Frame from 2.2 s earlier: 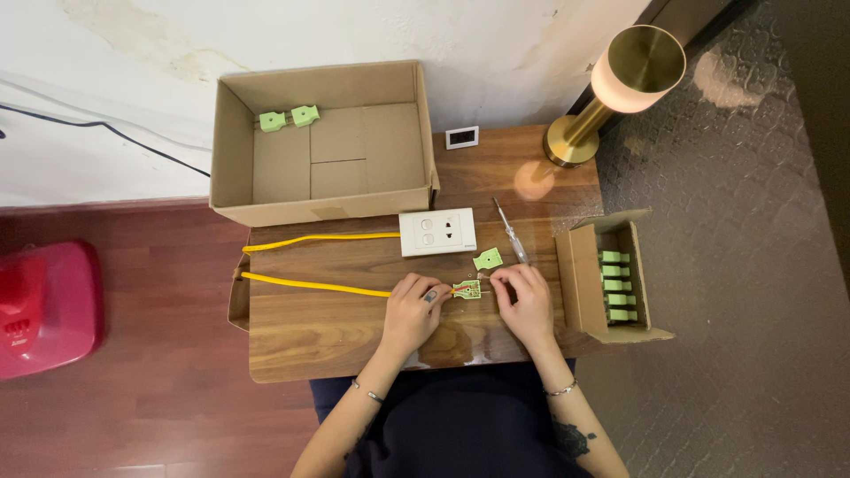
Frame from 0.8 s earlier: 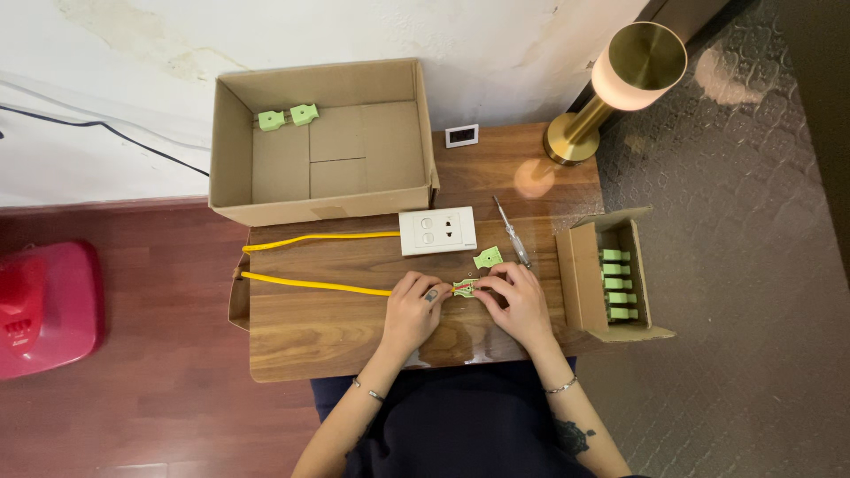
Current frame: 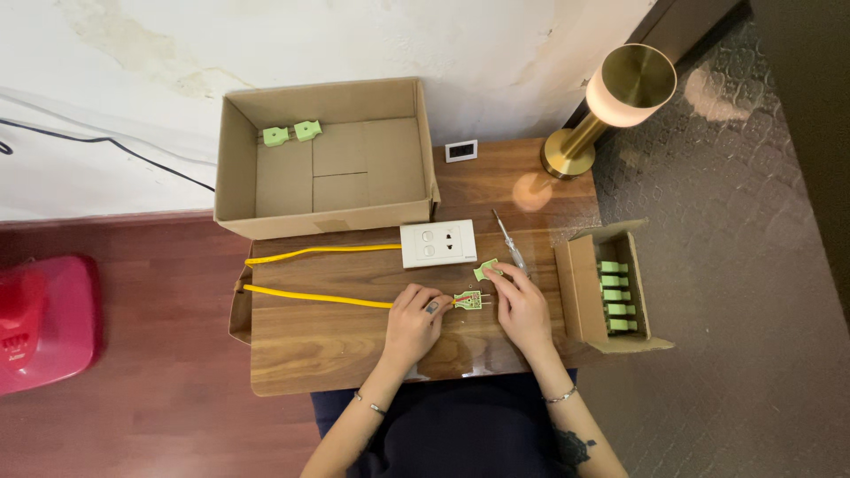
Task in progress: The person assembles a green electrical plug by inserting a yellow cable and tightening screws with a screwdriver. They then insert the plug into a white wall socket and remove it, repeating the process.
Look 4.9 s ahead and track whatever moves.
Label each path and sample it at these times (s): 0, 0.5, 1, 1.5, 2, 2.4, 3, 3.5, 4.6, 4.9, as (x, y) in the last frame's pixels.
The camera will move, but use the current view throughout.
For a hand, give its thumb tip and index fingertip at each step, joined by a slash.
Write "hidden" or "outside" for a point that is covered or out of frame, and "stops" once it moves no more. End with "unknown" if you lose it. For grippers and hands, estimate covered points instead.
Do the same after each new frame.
green plug cover: (486, 270) (487, 271) (488, 270) (484, 282) (469, 300) (468, 301) (469, 304) stops
left hand: (450, 302)/(449, 302) (451, 302)/(449, 302) (451, 302)/(449, 303) (449, 301)/(449, 302) (450, 302)/(448, 302) (450, 302)/(450, 302) (466, 311)/(465, 298) (463, 311)/(463, 314) (469, 288)/(466, 291) (468, 289)/(461, 290)
right hand: (499, 286)/(483, 274) (499, 280)/(487, 269) (496, 279)/(493, 260) (486, 292)/(485, 270) (471, 310)/(469, 290) (470, 310)/(467, 291) (472, 313)/(471, 299) (479, 312)/(478, 308) (473, 314)/(476, 300) (474, 314)/(476, 300)

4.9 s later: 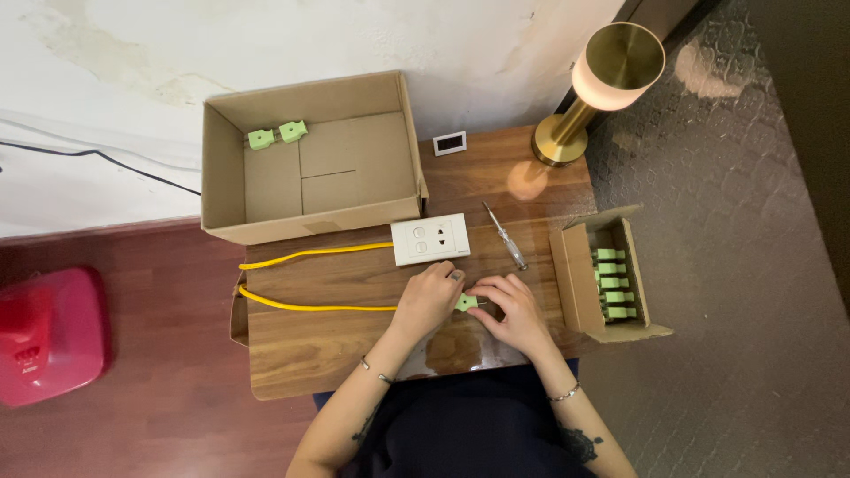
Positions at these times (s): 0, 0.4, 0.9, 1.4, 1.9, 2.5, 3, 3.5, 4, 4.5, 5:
green plug body with metal prongs: (467, 303) (471, 302) (472, 302) (472, 302) (470, 302) (469, 301) (468, 303) (469, 304) (471, 301) (461, 272) (466, 276)
green plug cover: (466, 303) (471, 301) (472, 302) (471, 302) (470, 301) (469, 300) (468, 301) (467, 302) (470, 301) (460, 274) (465, 277)
left hand: (462, 283)/(455, 285) (461, 313)/(458, 308) (462, 311)/(461, 304) (461, 314)/(460, 307) (459, 314)/(460, 307) (458, 314)/(460, 305) (457, 316)/(460, 306) (450, 313)/(460, 308) (453, 310)/(461, 301) (454, 288)/(454, 275) (462, 289)/(461, 277)
right hand: (468, 309)/(469, 295) (469, 310)/(470, 294) (469, 309)/(469, 295) (468, 309)/(468, 295) (467, 308)/(468, 294) (469, 308)/(468, 293) (468, 309)/(467, 294) (469, 314)/(468, 294) (469, 310)/(471, 292) (477, 291)/(481, 284) (481, 286)/(483, 286)

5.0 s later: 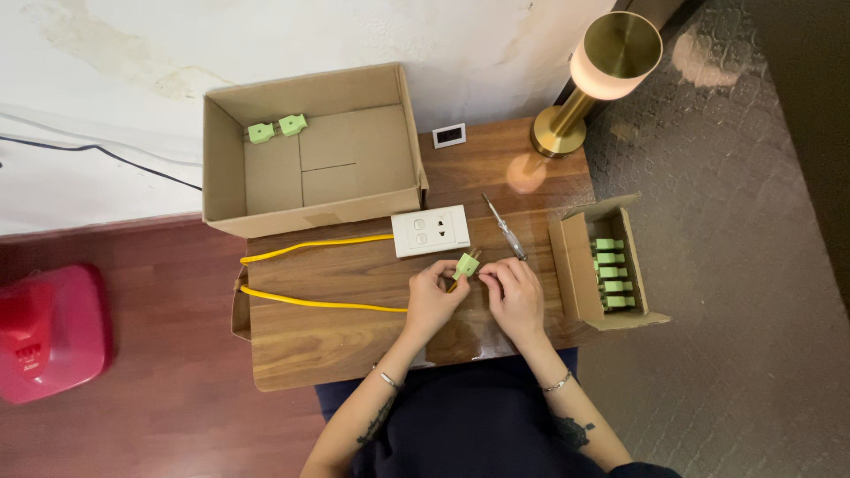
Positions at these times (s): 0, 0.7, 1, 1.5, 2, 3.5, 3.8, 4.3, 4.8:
clear-handled screwdriver: (503, 227) (503, 227) (503, 227) (503, 227) (503, 227) (497, 286) stops
right hand: (483, 275)/(484, 275) (470, 276)/(477, 276) (470, 276)/(475, 275) (472, 274)/(473, 273) (473, 271)/(474, 268) (507, 296)/(505, 292) (506, 295)/(505, 291) (498, 293)/(501, 280) (509, 293)/(509, 287)

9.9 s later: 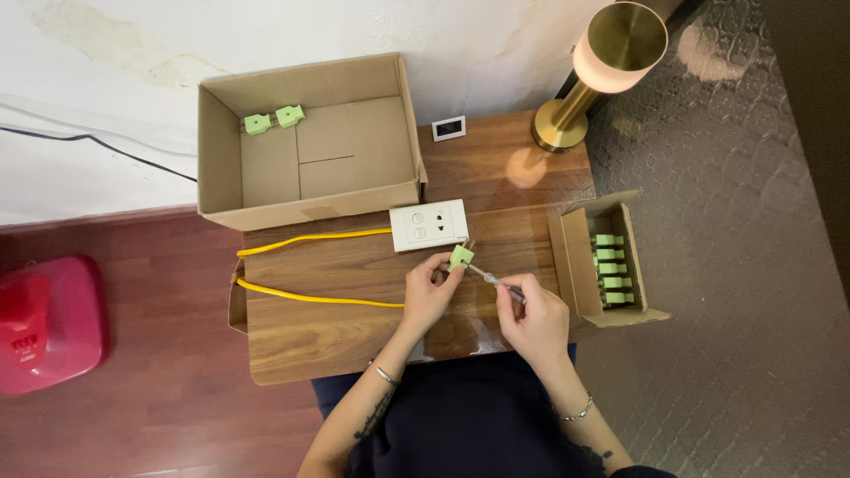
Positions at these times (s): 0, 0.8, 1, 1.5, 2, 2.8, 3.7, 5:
green plug body with metal prongs: (462, 256) (461, 256) (462, 256) (462, 256) (463, 256) (463, 257) (464, 258) (439, 245)
green plug cover: (461, 258) (461, 258) (462, 257) (462, 257) (461, 257) (463, 258) (463, 259) (441, 247)
clear-handled screwdriver: (494, 280) (497, 278) (496, 279) (494, 280) (495, 276) (493, 275) (514, 248) (505, 236)
left hand: (458, 270)/(458, 258) (457, 270)/(459, 259) (458, 270)/(458, 258) (458, 271)/(459, 258) (457, 270)/(458, 258) (459, 271)/(460, 258) (459, 272)/(459, 259) (414, 270)/(424, 262)
right hand: (501, 289)/(503, 287) (501, 285)/(511, 274) (498, 291)/(503, 283) (498, 291)/(501, 286) (499, 285)/(503, 281) (493, 278)/(507, 285) (516, 261)/(524, 262) (444, 244)/(435, 236)

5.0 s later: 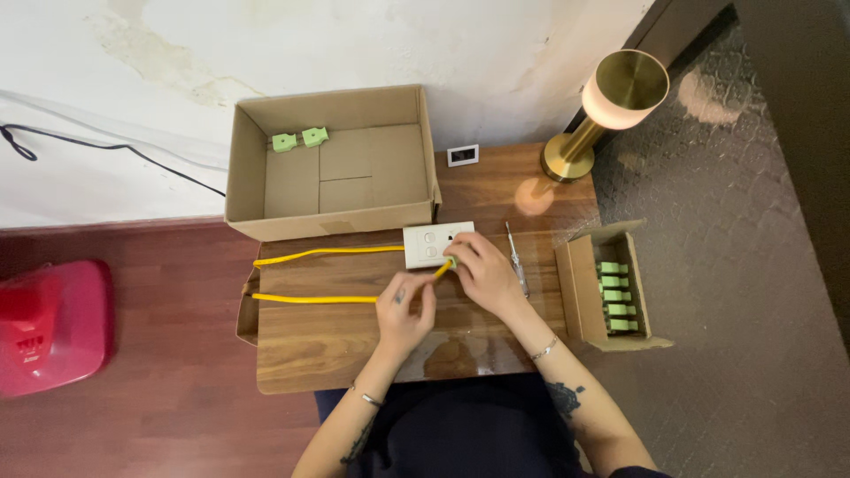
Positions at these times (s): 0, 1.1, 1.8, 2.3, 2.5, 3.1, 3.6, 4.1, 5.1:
green plug body with metal prongs: (452, 262) (452, 236) stops
green plug cover: (453, 264) (455, 237) stops
yellow cable: (345, 300) (352, 267) stops
left hand: (428, 283)/(438, 276) (436, 256)/(431, 231) (433, 253)/(429, 234) (424, 249)/(427, 238) (424, 248)/(427, 236) stops
right hand: (456, 262)/(447, 253) (444, 243)/(447, 228) stops

